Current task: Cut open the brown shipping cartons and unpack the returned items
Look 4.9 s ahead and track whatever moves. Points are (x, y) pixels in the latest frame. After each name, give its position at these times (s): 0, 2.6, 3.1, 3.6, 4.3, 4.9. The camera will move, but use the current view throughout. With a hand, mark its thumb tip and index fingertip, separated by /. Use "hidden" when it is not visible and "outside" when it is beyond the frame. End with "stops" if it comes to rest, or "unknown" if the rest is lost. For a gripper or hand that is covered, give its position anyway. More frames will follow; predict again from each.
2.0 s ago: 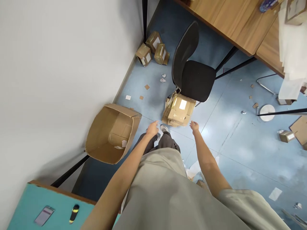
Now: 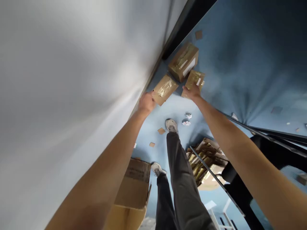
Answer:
brown carton with two white labels: (164, 89) (151, 154) (148, 145) (150, 146) (149, 219) outside
brown taped carton with white label: (184, 61) (184, 61) (184, 61) (156, 138) (163, 196) outside
small brown carton with yellow tape: (194, 82) (180, 120) (183, 116) (153, 121) outside outside
left hand: (151, 101)/(155, 94) (150, 163)/(146, 161) (151, 147)/(144, 149) (154, 151)/(150, 150) unknown
right hand: (182, 86)/(190, 82) (180, 130)/(182, 121) (177, 121)/(190, 110) (156, 127)/(154, 112) outside outside

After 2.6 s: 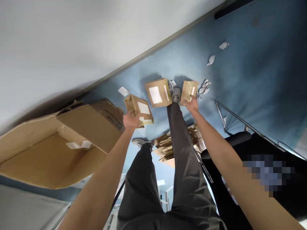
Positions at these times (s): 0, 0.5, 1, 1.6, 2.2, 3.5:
brown carton with two white labels: (140, 110) (140, 100) (139, 104) (96, 190) outside outside
brown taped carton with white label: (159, 93) (159, 93) (153, 97) (100, 200) hidden outside
small brown carton with yellow tape: (189, 92) (190, 91) (163, 76) (103, 198) hidden outside
left hand: (139, 114)/(135, 112) (145, 103)/(135, 101) (144, 109)/(139, 107) unknown
right hand: (185, 100)/(189, 95) (181, 94)/(199, 91) (161, 86)/(170, 68) (119, 191)/(126, 155) unknown

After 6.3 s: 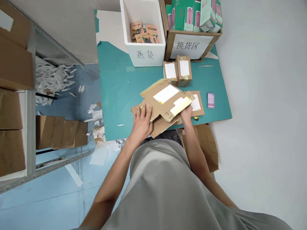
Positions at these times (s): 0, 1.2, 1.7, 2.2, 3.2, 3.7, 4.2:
brown carton with two white labels: (164, 102) (165, 112) (163, 112) (158, 113) (173, 135) (180, 156) (185, 152)
left hand: (151, 122)/(151, 105) (145, 113)/(140, 113) (140, 113)/(138, 112) (147, 114)/(142, 111) unknown

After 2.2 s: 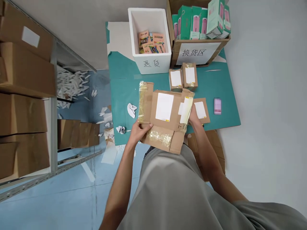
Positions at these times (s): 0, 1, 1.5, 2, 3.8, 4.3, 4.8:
brown carton with two white labels: (164, 116) (178, 139) (185, 161) (191, 156) (181, 167) (181, 167) hidden
brown taped carton with white label: (175, 118) (175, 118) (175, 118) (175, 118) (175, 118) (175, 118) (167, 117)
right hand: (182, 102)/(184, 108) (181, 153)/(178, 143) (198, 197)/(195, 188) (233, 215)/(227, 204) unknown

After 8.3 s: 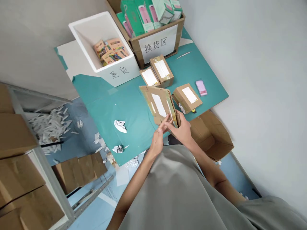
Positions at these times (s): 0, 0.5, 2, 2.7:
brown taped carton with white label: (159, 106) (180, 143) (212, 172) hidden
left hand: (160, 126)/(174, 123) (164, 137)/(162, 131) (182, 164)/(185, 157) (164, 131)/(166, 123)
right hand: (166, 121)/(170, 112) (198, 155)/(198, 152) (204, 170)/(203, 169) (183, 112)/(190, 105)

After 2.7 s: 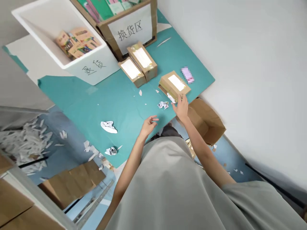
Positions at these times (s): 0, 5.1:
small brown carton with yellow tape: (175, 86) (127, 99)
left hand: (155, 124)/(157, 116) (142, 97)/(134, 93)
right hand: (173, 102)/(178, 94) (148, 119)/(141, 115)

